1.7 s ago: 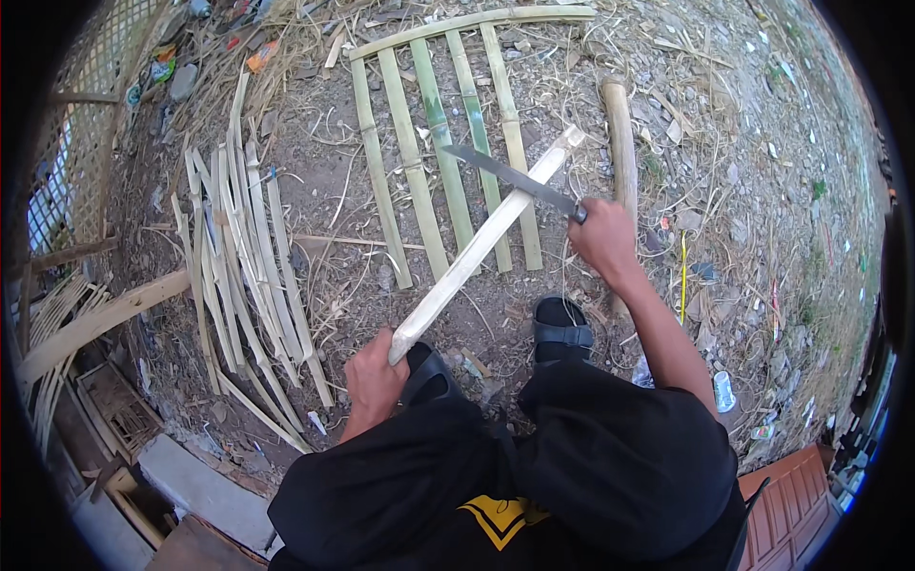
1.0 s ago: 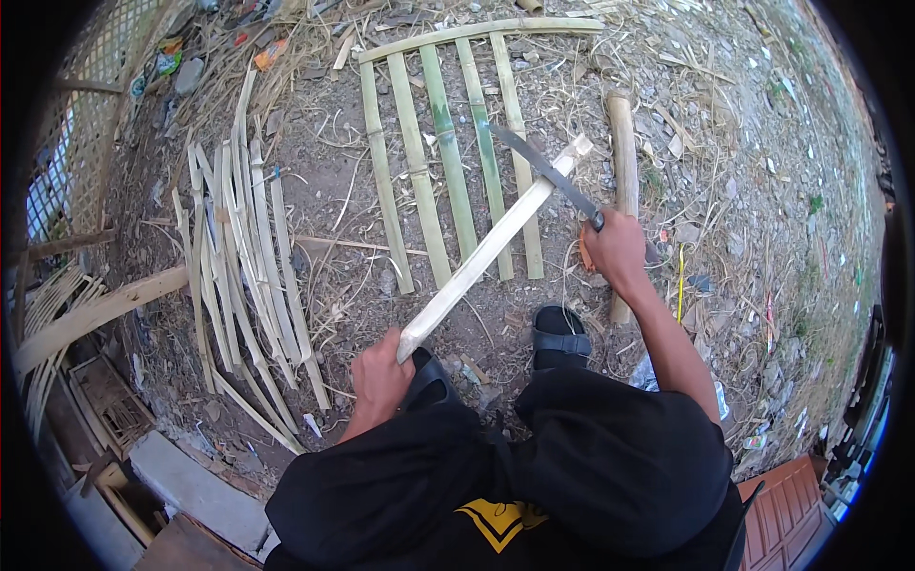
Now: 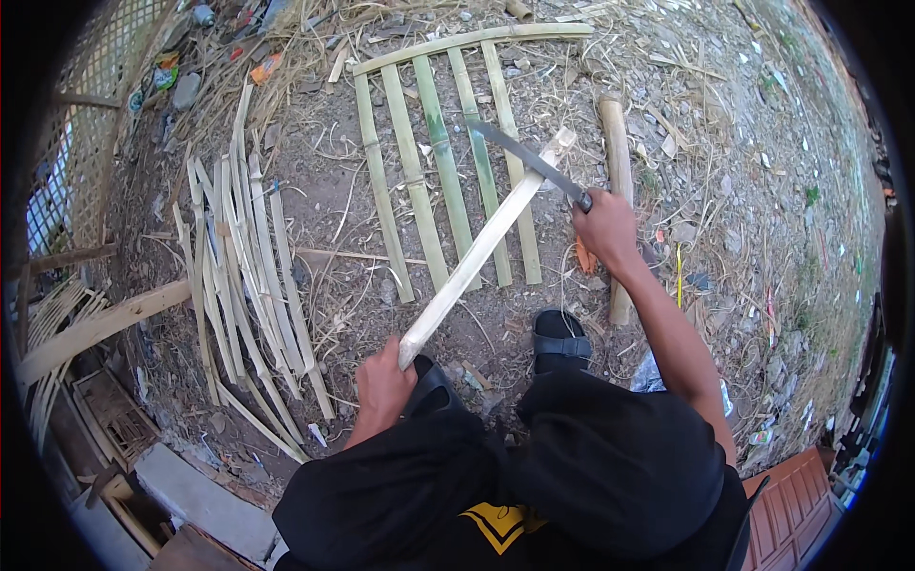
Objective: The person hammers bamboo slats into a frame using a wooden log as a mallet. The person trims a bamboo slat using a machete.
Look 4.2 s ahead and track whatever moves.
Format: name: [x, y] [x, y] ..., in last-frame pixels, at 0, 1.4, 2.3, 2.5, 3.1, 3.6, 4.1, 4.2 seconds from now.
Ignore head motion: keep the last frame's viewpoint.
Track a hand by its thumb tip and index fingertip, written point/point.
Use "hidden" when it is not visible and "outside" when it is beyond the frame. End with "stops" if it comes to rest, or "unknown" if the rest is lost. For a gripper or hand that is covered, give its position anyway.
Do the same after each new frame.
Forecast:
machete: [538, 164] [679, 160] [629, 171] [624, 170] [659, 176] [661, 203] [583, 260] [553, 277]
pale bamboo slat: [486, 243] [466, 259] [507, 282] [500, 287] [490, 295] [470, 219] [406, 278] [404, 286]
left hand: [405, 361]/[397, 344] [382, 380]/[372, 357] [408, 363]/[398, 357] [411, 363]/[404, 349] [383, 350]/[392, 355] [330, 305]/[383, 276] [369, 262]/[397, 253] [378, 266]/[395, 256]
right hand: [574, 213]/[584, 214] [669, 192]/[676, 201] [596, 197]/[606, 216] [596, 198]/[603, 214] [625, 191]/[628, 204] [633, 199]/[632, 212] [548, 337]/[537, 320] [549, 352]/[531, 336]

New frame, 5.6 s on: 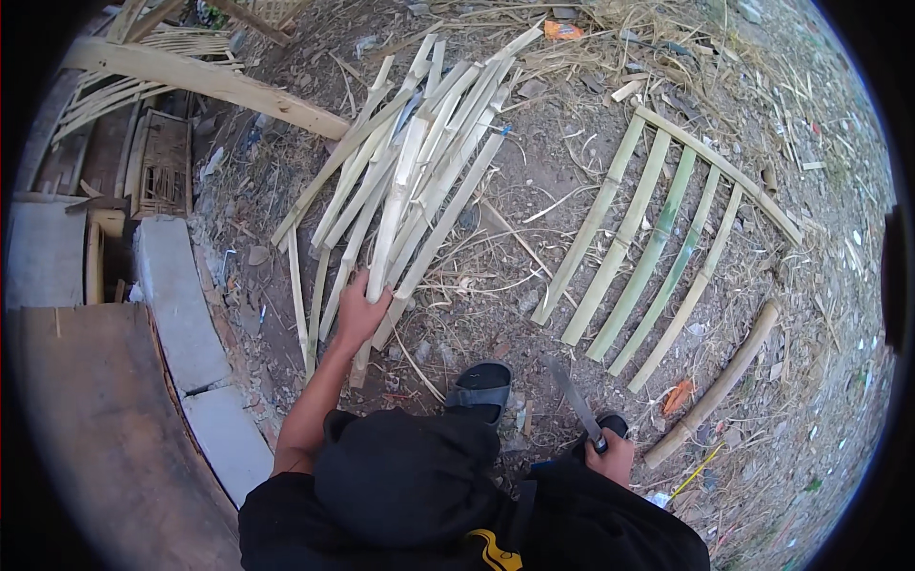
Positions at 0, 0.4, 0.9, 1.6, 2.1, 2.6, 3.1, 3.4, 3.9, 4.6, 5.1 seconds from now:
machete: [579, 405] [598, 392] [597, 389] stops
pale bamboo slat: [399, 193] [478, 285] [497, 259] [476, 289] stops
split bamboo slat: hidden hidden [422, 177] [443, 137] [397, 120] [478, 199] [482, 213] stops
green-backed bamboo slat: hidden hidden hidden hidden hidden hidden [449, 166] [449, 166] [508, 158] [480, 167] [480, 158]
whitish bamboo slat: hidden hidden hidden hidden hidden [442, 139] [428, 176] [434, 177] [480, 178] [428, 143] [411, 191]
left hand: [393, 288]/[383, 281] [439, 353]/[431, 342] [455, 320]/[444, 301] [418, 212]/[420, 202] [392, 225]/[382, 214] [427, 206]/[403, 189] [401, 188]/[410, 197] [418, 197]/[417, 202] [452, 227]/[439, 215] [410, 200]/[398, 184] [469, 203]/[448, 182]

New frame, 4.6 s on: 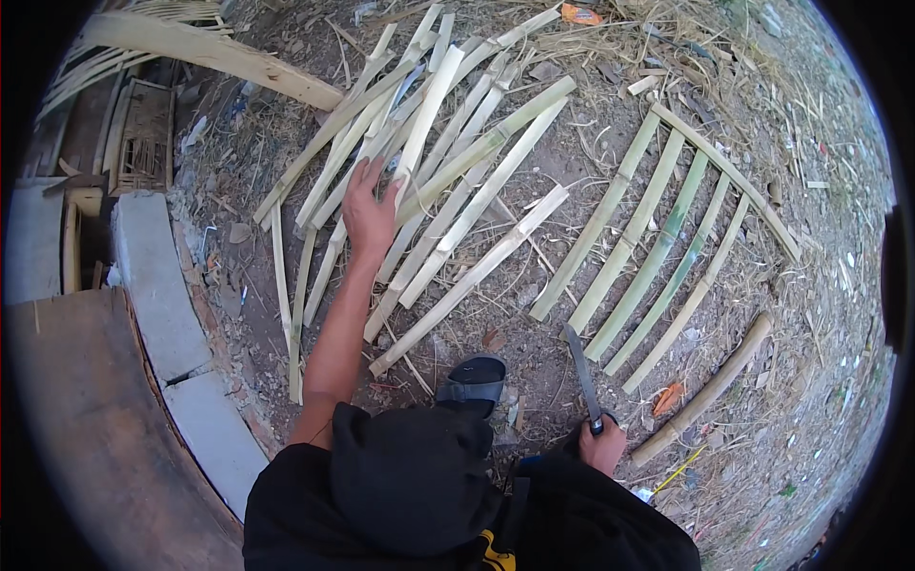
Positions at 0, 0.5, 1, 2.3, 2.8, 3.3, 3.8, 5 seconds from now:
machete: [583, 380] [584, 379] [584, 377] [584, 376] [599, 366] [669, 300] [719, 305] [805, 431]
green-backed bamboo slat: [479, 150] [479, 139] [500, 143] [701, 357] stops
whitish bamboo slat: [426, 121] [405, 173] [405, 173] [405, 173] [405, 173] [405, 173] hidden hidden
bamboo slat with node: [369, 150] [369, 150] [369, 150] [405, 105] [529, 150] [651, 300] [774, 405] [820, 440]
left hand: [402, 182]/[389, 164] [463, 186]/[441, 162] [455, 188]/[445, 184] [365, 171]/[364, 180] [436, 237]/[441, 190] [520, 291]/[544, 271] [727, 338]/[741, 328] unknown
right hand: [587, 422]/[594, 431] [585, 422]/[593, 428] [585, 420]/[594, 427] [586, 420]/[594, 425] [593, 408]/[598, 415] [646, 364]/[661, 357] [699, 340]/[716, 334] [750, 435]/[747, 424]

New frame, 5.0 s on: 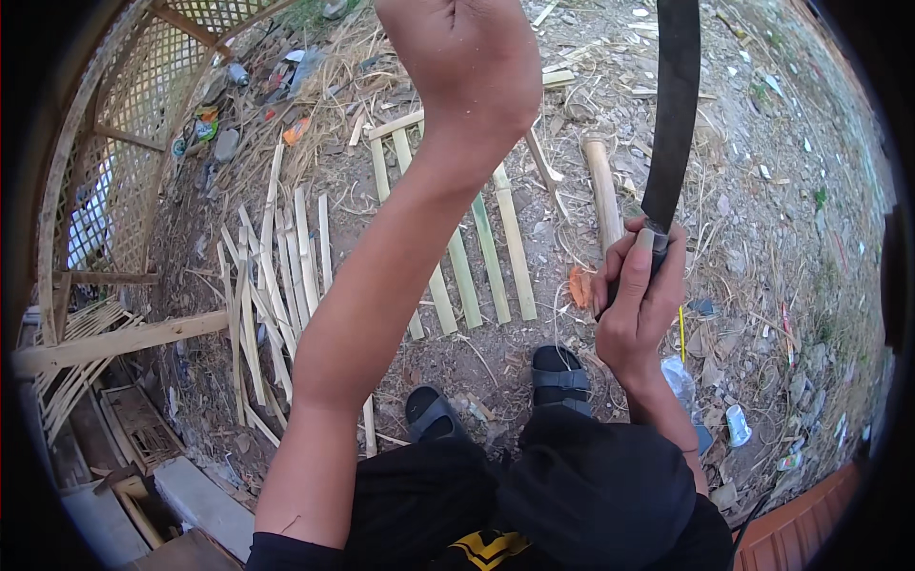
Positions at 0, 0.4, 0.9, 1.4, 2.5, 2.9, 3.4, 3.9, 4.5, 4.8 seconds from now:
machete: [669, 157] [651, 137] [650, 137] [631, 161] [603, 189] [655, 136] [712, 120] [608, 169] [627, 143] [592, 238]
bamboo slat with node: [540, 160] [557, 171] [561, 178] [575, 178] [576, 179] [584, 187] [572, 174] [575, 155] [569, 163] [582, 172]
right hand: [601, 238]/[604, 232] [629, 221]/[622, 234] [636, 211]/[623, 219] [618, 214]/[612, 230] [595, 211]/[592, 230] [655, 228]/[650, 226] [664, 185]/[653, 203] [605, 205]/[605, 229] [609, 208]/[607, 230] [585, 240]/[594, 254]

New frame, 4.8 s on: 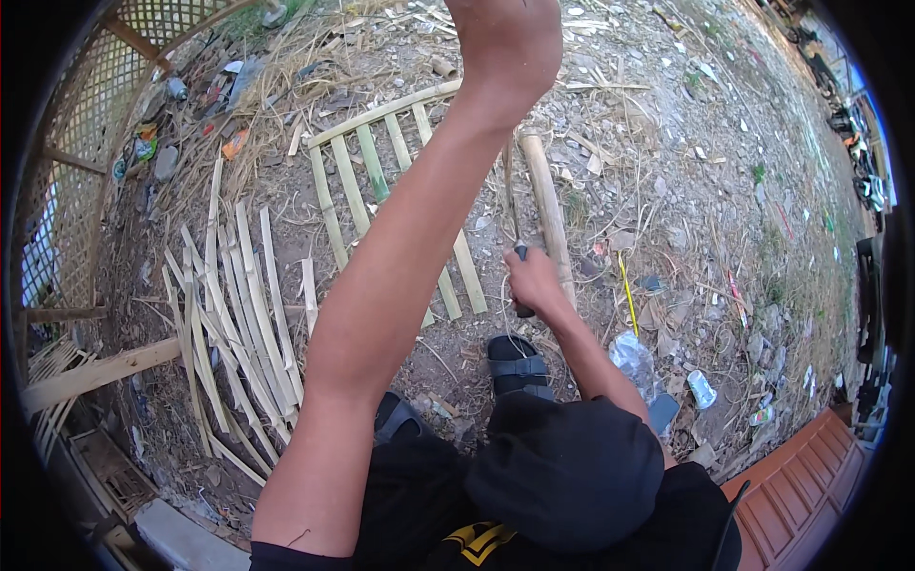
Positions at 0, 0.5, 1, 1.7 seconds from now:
machete: [516, 228] [601, 136] [488, 151] [482, 165]
bamboo slat with node: [508, 164] [504, 149] [495, 130] [481, 120]
right hand: [510, 231]/[519, 243] [565, 210]/[551, 220] [489, 200]/[494, 220] [495, 225]/[500, 245]

